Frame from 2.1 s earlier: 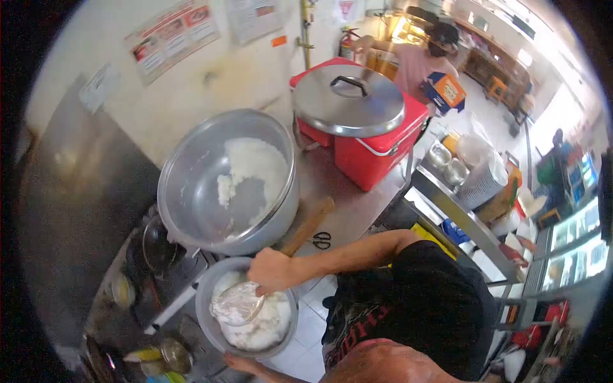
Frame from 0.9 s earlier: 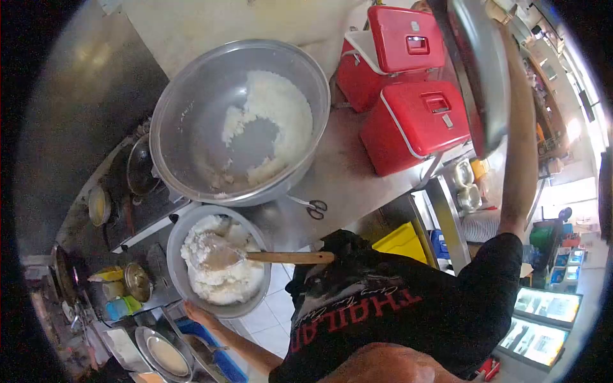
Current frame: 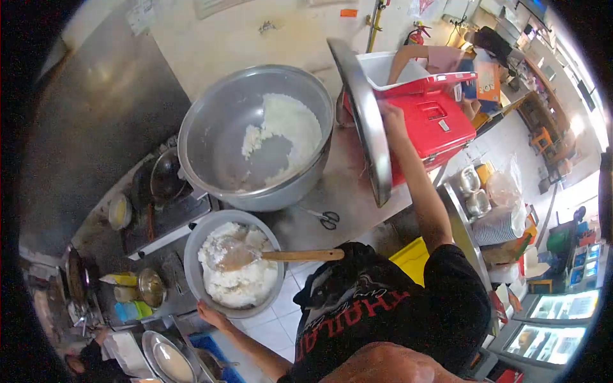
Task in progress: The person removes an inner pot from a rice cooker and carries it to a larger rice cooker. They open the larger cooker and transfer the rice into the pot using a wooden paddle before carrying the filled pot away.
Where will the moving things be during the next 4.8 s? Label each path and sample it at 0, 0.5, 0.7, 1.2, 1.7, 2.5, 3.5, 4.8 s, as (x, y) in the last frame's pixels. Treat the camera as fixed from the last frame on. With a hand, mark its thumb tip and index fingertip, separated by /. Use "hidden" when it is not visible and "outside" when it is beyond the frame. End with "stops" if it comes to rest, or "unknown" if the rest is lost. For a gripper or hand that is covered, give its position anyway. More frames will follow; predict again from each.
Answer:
round steel cooker lid: (364, 120) (356, 145) (355, 145) (352, 140) (353, 136) (357, 141) stops
wooden rice paddle: (271, 256) (271, 256) (271, 256) (271, 256) (271, 256) (261, 236) (287, 69) (297, 71)
right hand: (378, 103)/(372, 107) (369, 125)/(368, 131) (367, 125)/(365, 131) (364, 123)/(362, 128) (362, 120)/(362, 122) (279, 242)/(256, 233) (282, 67)/(285, 56) (296, 71)/(299, 63)

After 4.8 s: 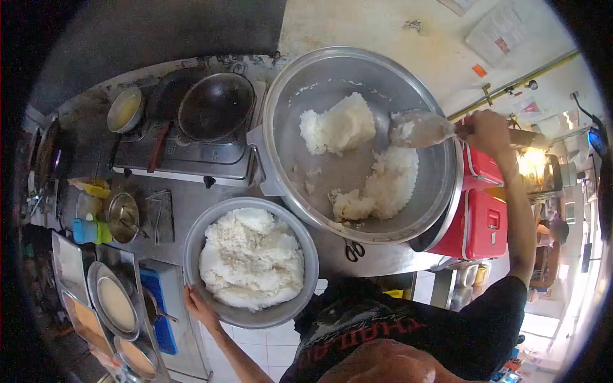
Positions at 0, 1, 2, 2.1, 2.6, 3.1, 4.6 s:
wooden rice paddle: (460, 130) (452, 130) (361, 106) (358, 110) (369, 139) (372, 138) (305, 206)
right hand: (465, 134)/(470, 128) (459, 132)/(467, 131) (358, 113)/(373, 99) (354, 119)/(367, 103) (372, 149)/(383, 132) (376, 149)/(385, 133) (287, 282)/(297, 267)

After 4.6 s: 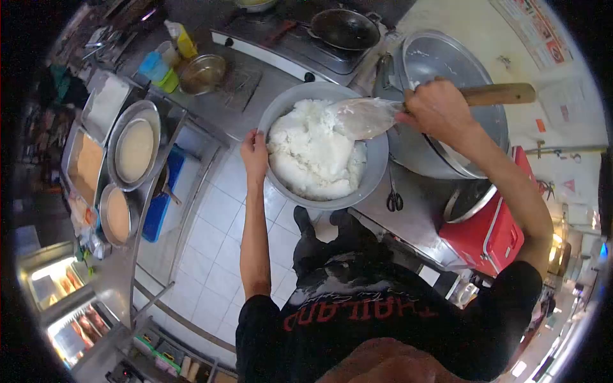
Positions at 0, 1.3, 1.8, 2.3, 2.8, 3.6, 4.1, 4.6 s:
wooden rice paddle: (407, 108) (408, 181) (434, 174) (528, 162) (518, 153) (476, 84) (456, 83) (447, 77)
gray inner rice pot: (323, 146) (320, 146) (324, 145) (317, 146) (310, 150) stops
right hand: (406, 117)/(419, 110) (403, 187)/(423, 189) (423, 174)/(442, 181) (529, 176)/(535, 180) (525, 164)/(533, 159) (475, 86)/(480, 83) (456, 93)/(458, 88) (451, 77)/(452, 73)

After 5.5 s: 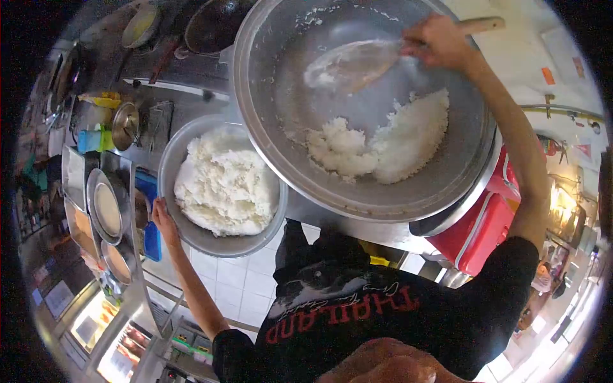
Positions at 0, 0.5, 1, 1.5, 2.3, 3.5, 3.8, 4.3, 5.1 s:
wooden rice paddle: (402, 48) (417, 105) (399, 103) (422, 82) (385, 134) (391, 89) (396, 50) (407, 99) (380, 81)
right hand: (406, 51)/(417, 43) (423, 110)/(423, 94) (405, 104)/(416, 92) (431, 85)/(443, 74) (429, 171)/(462, 156) (394, 93)/(405, 82) (402, 60)/(410, 45) (418, 101)/(421, 89) (377, 89)/(397, 74)

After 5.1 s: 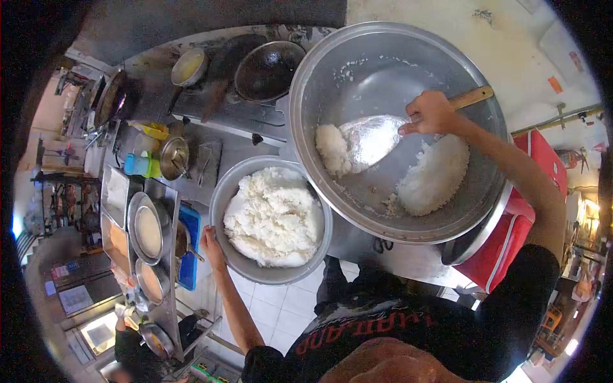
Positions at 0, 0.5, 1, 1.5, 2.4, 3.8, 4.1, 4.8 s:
wooden rice paddle: (407, 124) (441, 110) (276, 264) (433, 239) (504, 161) (504, 131) (485, 83) (481, 128)
right hand: (405, 132)/(420, 117) (447, 117)/(469, 109) (273, 268)/(283, 253) (420, 251)/(461, 240) (501, 166)/(504, 157) (511, 137)/(518, 130) (485, 93)/(494, 86) (481, 137)/(489, 123)

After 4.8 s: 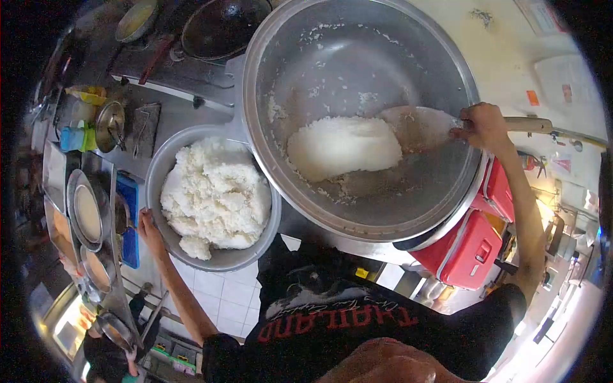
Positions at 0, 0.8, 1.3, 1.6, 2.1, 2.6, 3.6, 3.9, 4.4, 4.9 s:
wooden rice paddle: (460, 126) (396, 110) (383, 100) (386, 106) (392, 101) (388, 103) (299, 222) (265, 267) (275, 291) (259, 273)
gray inner rice pot: (214, 198) (213, 197) (214, 198) (212, 198) (211, 196) (212, 197) (202, 210) stops
right hand: (458, 135)/(469, 123) (390, 120)/(406, 108) (373, 105)/(389, 101) (363, 111)/(388, 108) (365, 108)/(389, 101) (364, 115)/(391, 104) (410, 188)/(422, 175) (252, 270)/(293, 270) (267, 296)/(296, 293) (272, 279)/(269, 278)

